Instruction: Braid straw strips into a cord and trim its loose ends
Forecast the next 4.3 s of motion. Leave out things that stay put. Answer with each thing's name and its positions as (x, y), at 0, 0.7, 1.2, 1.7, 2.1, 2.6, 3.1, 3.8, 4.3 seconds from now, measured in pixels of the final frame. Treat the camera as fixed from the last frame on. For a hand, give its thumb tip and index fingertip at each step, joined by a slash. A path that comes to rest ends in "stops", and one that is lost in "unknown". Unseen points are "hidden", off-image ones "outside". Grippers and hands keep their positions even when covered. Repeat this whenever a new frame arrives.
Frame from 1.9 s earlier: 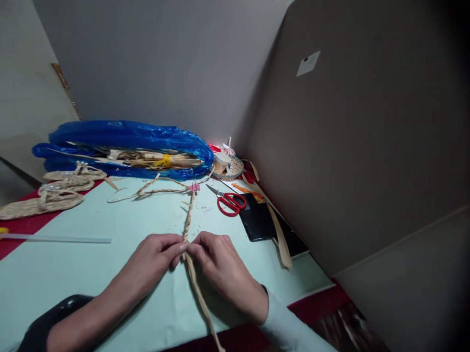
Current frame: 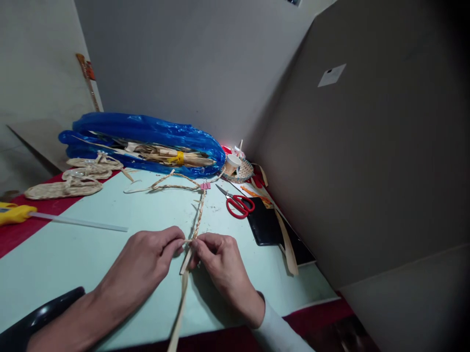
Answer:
left hand: (188, 241)/(186, 255) (188, 265)/(197, 263) (208, 246)/(203, 247) (203, 244)/(193, 254) (202, 249)/(192, 257) (203, 247)/(196, 250) (201, 244)/(193, 242) (198, 245)/(191, 242) (195, 246)/(192, 249)
right hand: (192, 240)/(190, 264) (193, 239)/(189, 255) (201, 242)/(192, 264) (203, 248)/(200, 268) (208, 269)/(196, 265) (188, 283)/(188, 255) (188, 248)/(194, 261) (197, 245)/(192, 259) (196, 245)/(194, 258)

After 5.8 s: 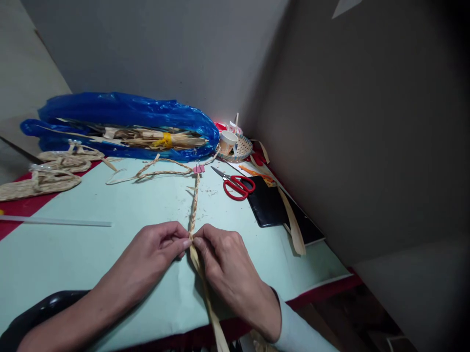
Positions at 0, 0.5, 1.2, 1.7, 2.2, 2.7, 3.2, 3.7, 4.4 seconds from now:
left hand: (195, 239)/(190, 250) (194, 244)/(186, 252) (194, 241)/(189, 247) (192, 238)/(191, 243) (191, 244)/(182, 243) (183, 242)/(182, 251) (174, 289)/(198, 262) (197, 235)/(194, 246) (191, 245)/(187, 260)
right hand: (199, 239)/(194, 254) (202, 261)/(189, 266) (192, 280)/(178, 270) (181, 241)/(181, 258) (181, 236)/(180, 256) (186, 243)/(182, 258) (183, 240)/(178, 254) (190, 237)/(173, 251) (198, 271)/(182, 272)

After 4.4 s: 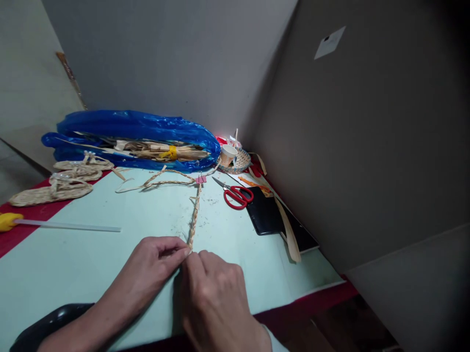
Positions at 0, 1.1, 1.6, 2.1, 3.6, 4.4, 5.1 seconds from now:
left hand: (194, 249)/(190, 263) (191, 250)/(185, 272) (175, 294)/(196, 263) (195, 244)/(197, 247) (197, 253)/(191, 269) (181, 264)/(180, 275) (174, 291)/(193, 270)
right hand: (201, 273)/(186, 274) (190, 246)/(186, 267) (192, 248)/(192, 276) (193, 247)/(182, 263) (185, 252)/(187, 272) (188, 252)/(178, 270) (189, 254)/(175, 264)

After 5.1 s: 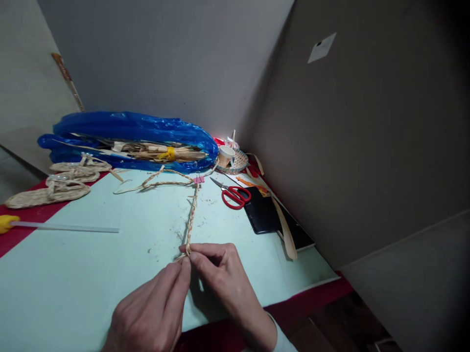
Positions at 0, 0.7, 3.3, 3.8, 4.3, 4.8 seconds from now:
braided straw cord: (192, 213) (194, 215) (174, 207) (184, 183) (196, 153) (194, 137)
pink binder clip: (199, 179) (199, 179) (194, 179) (211, 165) (226, 146) (222, 137)
left hand: (173, 290)/(192, 269) (194, 252)/(191, 260) unknown
right hand: (188, 253)/(174, 263) (195, 259)/(178, 276) (194, 173)/(196, 173) (206, 154)/(207, 154) (225, 139)/(224, 139) (225, 134)/(225, 134)

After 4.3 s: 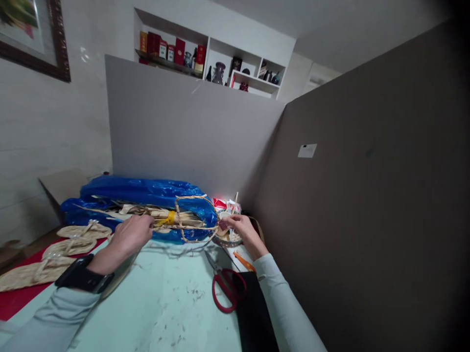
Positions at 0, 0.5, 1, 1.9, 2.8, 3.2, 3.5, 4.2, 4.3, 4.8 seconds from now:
braided straw cord: (192, 227) (194, 207) (200, 214) (207, 229) (209, 238) (205, 252) stops
pink binder clip: (222, 224) (221, 209) (244, 192) (201, 243) (196, 249) (198, 268) (197, 269) (201, 267) stops
left hand: (157, 233)/(156, 226) (176, 224)/(175, 220) (188, 229)/(187, 229) (196, 242)/(193, 248) (196, 254)/(194, 259) (192, 266)/(189, 271) (191, 270)/(195, 269) (191, 267)/(193, 263) (191, 265)/(191, 261) (193, 277)/(200, 270)
right hand: (222, 216)/(223, 212) (224, 207)/(225, 204) (244, 191)/(244, 192) (202, 242)/(204, 246) (197, 249)/(198, 253) (197, 267)/(200, 271) (199, 268)/(199, 271) (203, 265)/(201, 269) (202, 266)/(201, 269) (203, 266)/(203, 274)

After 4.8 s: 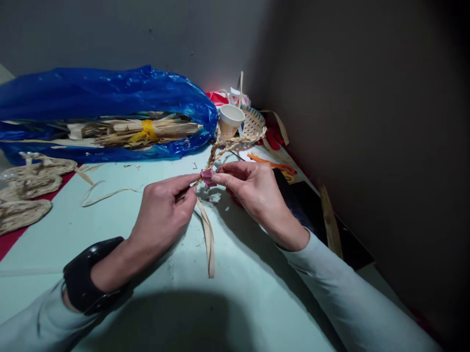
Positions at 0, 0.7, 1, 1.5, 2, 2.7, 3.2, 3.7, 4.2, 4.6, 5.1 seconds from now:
braided straw cord: (213, 157) (176, 138) (170, 152) (177, 158) (179, 159) stops
pink binder clip: (207, 177) (177, 169) (182, 170) (191, 171) stops
flat straw strip: (330, 223) (330, 223) (330, 223) (330, 223) (330, 223) (330, 223) (330, 223) (357, 300) (171, 280) (221, 238) (199, 257)
left hand: (200, 189)/(208, 180) (191, 179)/(191, 179) (191, 180)/(192, 181) (197, 182)/(197, 181) (199, 185)/(200, 185) (196, 185)/(196, 189) (198, 184)/(199, 187) (200, 185)/(200, 185) (201, 186)/(201, 185) (196, 182)/(198, 183) (198, 182)/(197, 188)
right hand: (209, 173)/(212, 183) (174, 161)/(175, 165) (174, 167)/(181, 169) (184, 169)/(188, 163) (193, 187)/(194, 190) (217, 127)/(210, 136) (313, 181)/(316, 170) (297, 199)/(301, 193) (195, 166)/(203, 170) (203, 165)/(213, 173) (195, 197)/(205, 196)

